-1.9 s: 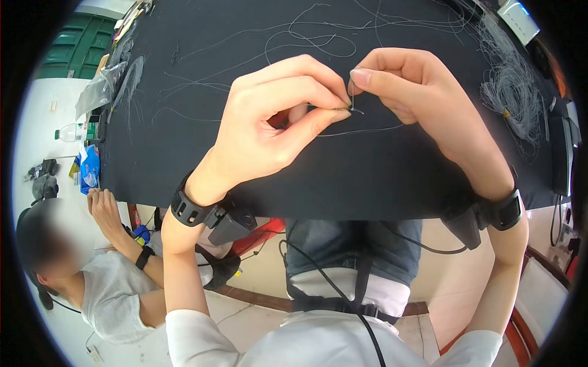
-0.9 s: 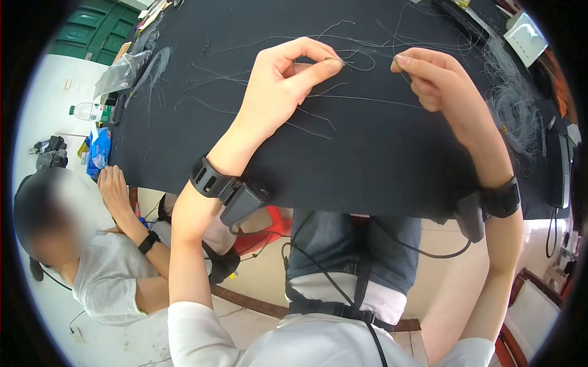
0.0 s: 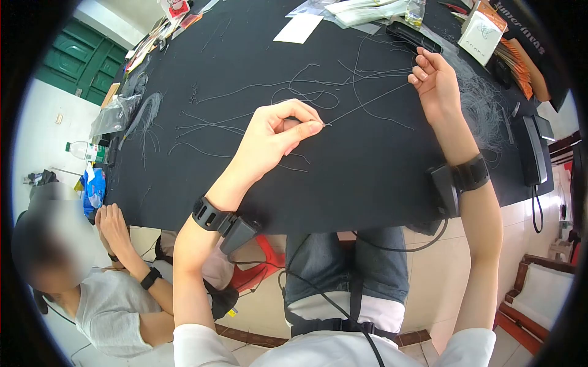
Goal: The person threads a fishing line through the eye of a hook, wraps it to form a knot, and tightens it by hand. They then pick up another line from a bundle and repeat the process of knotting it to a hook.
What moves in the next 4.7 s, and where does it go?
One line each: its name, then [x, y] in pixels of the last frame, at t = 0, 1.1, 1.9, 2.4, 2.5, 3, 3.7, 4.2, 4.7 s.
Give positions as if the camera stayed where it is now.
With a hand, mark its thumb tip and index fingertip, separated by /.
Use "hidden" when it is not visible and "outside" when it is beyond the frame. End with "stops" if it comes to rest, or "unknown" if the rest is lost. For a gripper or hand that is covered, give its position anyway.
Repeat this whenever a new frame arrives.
small dark fishing hook: [325, 125] [323, 123] [326, 132] [322, 128] [324, 128] [327, 145] [329, 148] [323, 129] [326, 139]
thin gray fishing line: [369, 102] [330, 123] [329, 131] [332, 127] [332, 125] [335, 122] [333, 123] [329, 128] [330, 129]
left hand: [318, 127]/[317, 129] [315, 128]/[315, 128] [316, 138]/[321, 136] [313, 131]/[314, 131] [313, 132]/[316, 130] [315, 145]/[321, 136] [314, 149]/[322, 141] [312, 133]/[316, 128] [313, 146]/[319, 142]
right hand: [426, 50]/[415, 48] [343, 112]/[338, 120] [337, 133]/[335, 136] [345, 121]/[344, 125] [346, 120]/[345, 123] [342, 138]/[344, 143] [341, 146]/[344, 148] [341, 139]/[344, 140] [342, 137]/[347, 136]

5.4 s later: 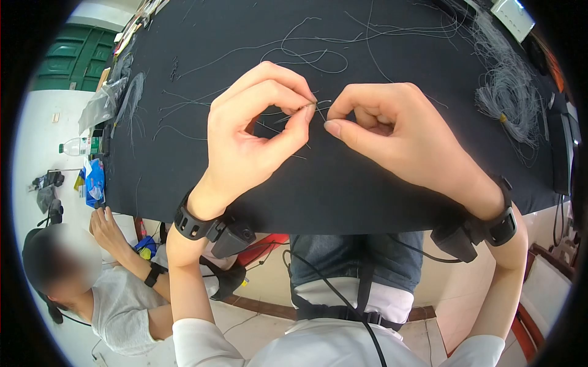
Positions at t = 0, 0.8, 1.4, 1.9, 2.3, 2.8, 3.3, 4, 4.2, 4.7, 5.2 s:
small dark fishing hook: [316, 104] [333, 120] [330, 111] [342, 127] [342, 128] [320, 98] [343, 129] [333, 117] [346, 130] [347, 133] [333, 108]
thin gray fishing line: [323, 110] [330, 110] [334, 110] [357, 116] [353, 115] [327, 111] [342, 123] [334, 120] [344, 127] [365, 121] [335, 119]
left hand: [306, 114]/[305, 109] [318, 125]/[321, 118] [312, 116]/[317, 110] [325, 132]/[327, 126] [325, 132]/[329, 128] [307, 106]/[308, 100] [323, 130]/[332, 128] [319, 120]/[327, 116] [326, 132]/[335, 128] [326, 133]/[335, 129] [314, 111]/[326, 108]
right hand: [342, 128]/[347, 125] [341, 111]/[344, 112] [351, 117]/[356, 119] [350, 99]/[353, 109] [346, 96]/[346, 101] [346, 119]/[351, 122] [346, 111]/[352, 118] [348, 131]/[358, 132] [344, 117]/[354, 125] [348, 98]/[351, 108] [349, 132]/[360, 135]

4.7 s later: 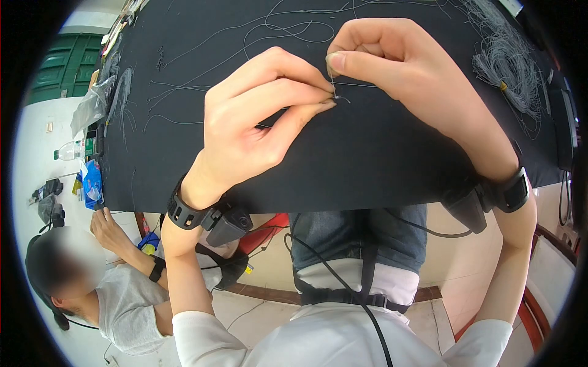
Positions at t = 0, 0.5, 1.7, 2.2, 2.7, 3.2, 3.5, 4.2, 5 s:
small dark fishing hook: [335, 97] [318, 73] [322, 80] [335, 95] [295, 48] [281, 45] [300, 56] [310, 55] [315, 63]
thin gray fishing line: [354, 84] [321, 83] [324, 84] [359, 90] [303, 70] [316, 93] [324, 100] [331, 98] [322, 96]
left hand: [313, 100]/[321, 93] [299, 78]/[310, 72] [305, 82]/[313, 77] [317, 97]/[326, 91] [287, 59]/[287, 49] [270, 56]/[268, 48] [287, 65]/[286, 57] [300, 65]/[299, 50] [304, 73]/[305, 61]
right hand: [333, 61]/[339, 72] [338, 96]/[350, 100] [336, 91]/[349, 95] [341, 64]/[341, 78] [325, 89]/[333, 85] [334, 35]/[305, 34] [317, 52]/[311, 64] [323, 53]/[318, 64] [335, 61]/[333, 68]

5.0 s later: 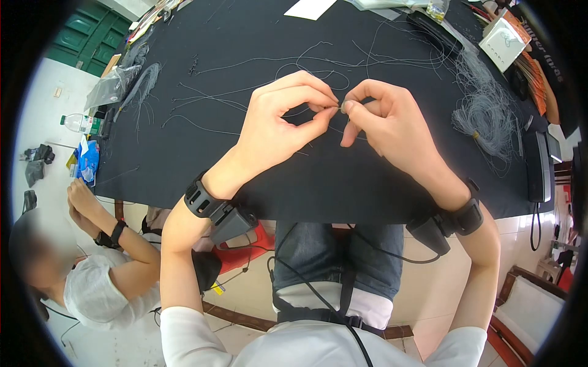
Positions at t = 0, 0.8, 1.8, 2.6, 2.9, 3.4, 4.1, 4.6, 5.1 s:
small dark fishing hook: [338, 106] [313, 75] [280, 55] [337, 108] [337, 100] [320, 81] [315, 79] stops
thin gray fishing line: [338, 131] [329, 108] [305, 125] [338, 147] [338, 145] [363, 63] [379, 54] [394, 54] [402, 57]
left hand: [328, 112]/[332, 104] [304, 74]/[311, 72] [271, 56]/[280, 52] [328, 107]/[332, 107] [330, 99]/[336, 99] [314, 81]/[320, 80] [305, 79]/[316, 79] [301, 79]/[313, 79] [302, 82]/[314, 80]
right hand: [352, 108]/[348, 112] [345, 96]/[336, 105] [353, 98]/[339, 97] [345, 107]/[343, 105] [351, 101]/[352, 97] [407, 51]/[407, 48] [450, 35]/[451, 36] [482, 41]/[486, 43] [494, 47]/[500, 51]

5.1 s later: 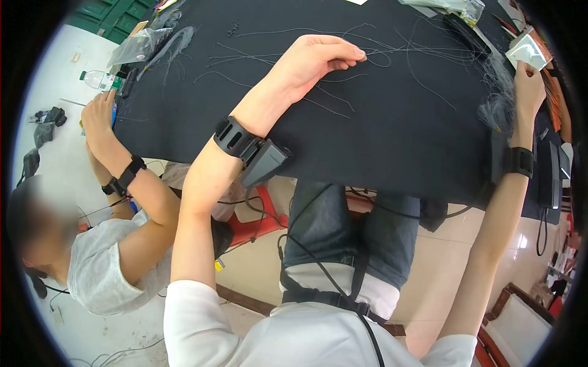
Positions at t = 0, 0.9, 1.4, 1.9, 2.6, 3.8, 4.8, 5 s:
small dark fishing hook: [366, 55] [382, 78] [384, 77] [382, 80] [381, 80] [281, 27] hidden hidden
thin gray fishing line: [441, 50] [464, 73] [466, 76] [468, 74] [464, 77] [351, 35] [322, 32] [322, 32]
left hand: [354, 52]/[364, 53] [372, 80]/[369, 79] [366, 79]/[369, 56] [366, 81]/[375, 70] [366, 82]/[373, 75] [275, 27]/[272, 25] [226, 28]/[224, 25] [230, 23]/[226, 22]
right hand: [520, 59]/[525, 64] [394, 85]/[391, 76] [394, 84]/[394, 85] [393, 82]/[390, 87] [396, 88]/[398, 91] [415, 58]/[413, 65] [437, 47]/[445, 33] [436, 48]/[444, 35]

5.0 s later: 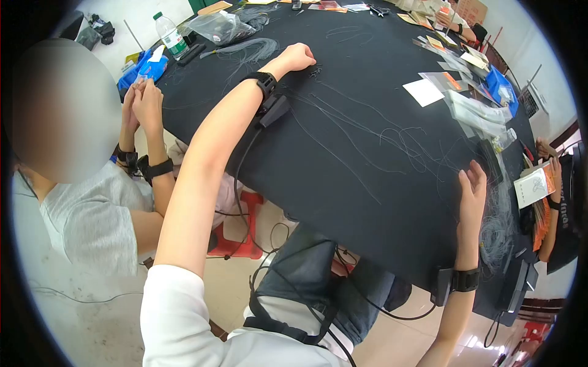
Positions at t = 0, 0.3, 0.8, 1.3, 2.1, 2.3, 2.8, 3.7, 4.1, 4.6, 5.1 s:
small dark fishing hook: hidden [318, 66] [356, 74] hidden hidden hidden hidden [435, 229] stops
thin gray fishing line: hidden hidden hidden hidden hidden hidden [475, 230] [480, 218] [417, 204] [404, 210] [404, 210]
left hand: [314, 63]/[310, 59] [318, 64]/[316, 61] [355, 72]/[350, 66] [436, 229]/[438, 223] [483, 229]/[491, 227] [484, 229]/[491, 228] [482, 237]/[486, 235] [476, 200]/[475, 200] [327, 156]/[325, 153] [321, 170]/[323, 144] [462, 202]/[457, 199]
right hand: [463, 171]/[473, 161] [460, 172]/[469, 161] [462, 172]/[471, 162] [517, 234]/[518, 225] [483, 255]/[487, 251] [482, 255]/[486, 251] [482, 255]/[486, 251] [490, 254]/[491, 251] [491, 253]/[492, 250] [461, 252]/[464, 249] [439, 238]/[441, 237]

